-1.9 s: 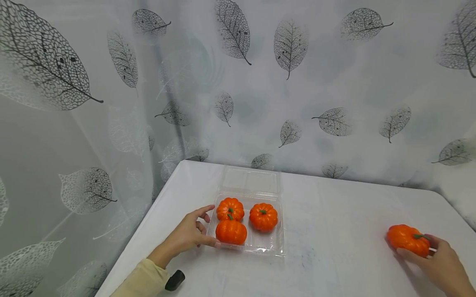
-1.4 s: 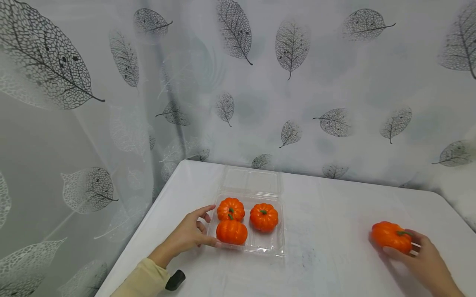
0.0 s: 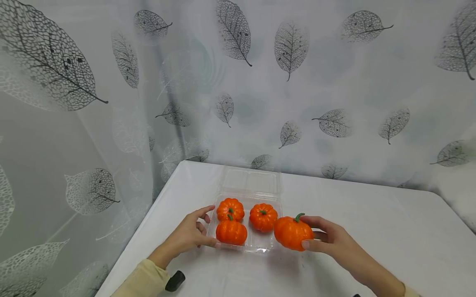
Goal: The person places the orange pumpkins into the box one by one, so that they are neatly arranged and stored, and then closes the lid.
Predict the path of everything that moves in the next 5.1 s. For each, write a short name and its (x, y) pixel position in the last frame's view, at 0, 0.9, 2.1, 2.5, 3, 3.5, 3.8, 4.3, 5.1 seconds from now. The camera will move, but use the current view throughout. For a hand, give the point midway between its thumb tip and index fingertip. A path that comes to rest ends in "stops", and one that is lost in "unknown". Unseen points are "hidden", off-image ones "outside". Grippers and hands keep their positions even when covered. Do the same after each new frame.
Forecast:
orange toy pumpkin: (294, 233) (271, 229) (265, 234) stops
left hand: (220, 224) (221, 224) (221, 224) (221, 224) (221, 224) (221, 224) (221, 224) (217, 204) (201, 157)
right hand: (303, 229) (279, 224) (272, 236) (271, 236) (272, 238) (274, 241) (275, 239) (280, 227) (277, 183)

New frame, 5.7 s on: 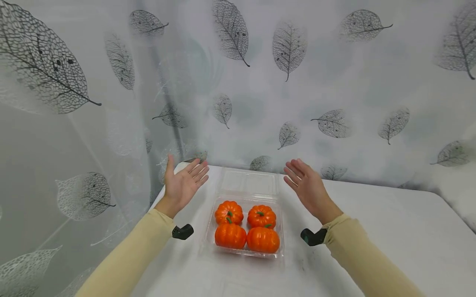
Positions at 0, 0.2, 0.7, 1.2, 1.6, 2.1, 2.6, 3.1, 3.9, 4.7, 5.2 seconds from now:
clear plastic box with hinged lid: (246, 220) (246, 220) (246, 220) (247, 220) (247, 218) (245, 217) (244, 224) (243, 230) (243, 233) (245, 230) (244, 229)
left hand: (188, 157) (188, 161) (195, 172) unknown
right hand: (296, 161) (301, 168) (300, 180) (299, 179) (301, 172) (305, 172) (293, 191) (290, 219) (283, 270) (281, 268) (280, 266)

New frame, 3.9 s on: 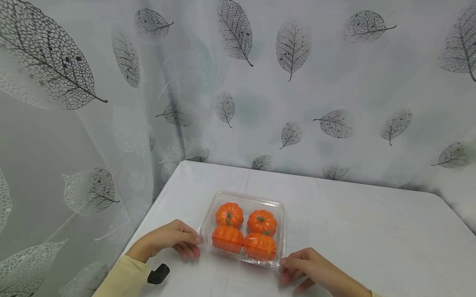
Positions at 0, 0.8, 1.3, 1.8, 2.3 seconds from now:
right hand: (284, 267) (282, 265) (281, 263) (282, 262) (280, 257)

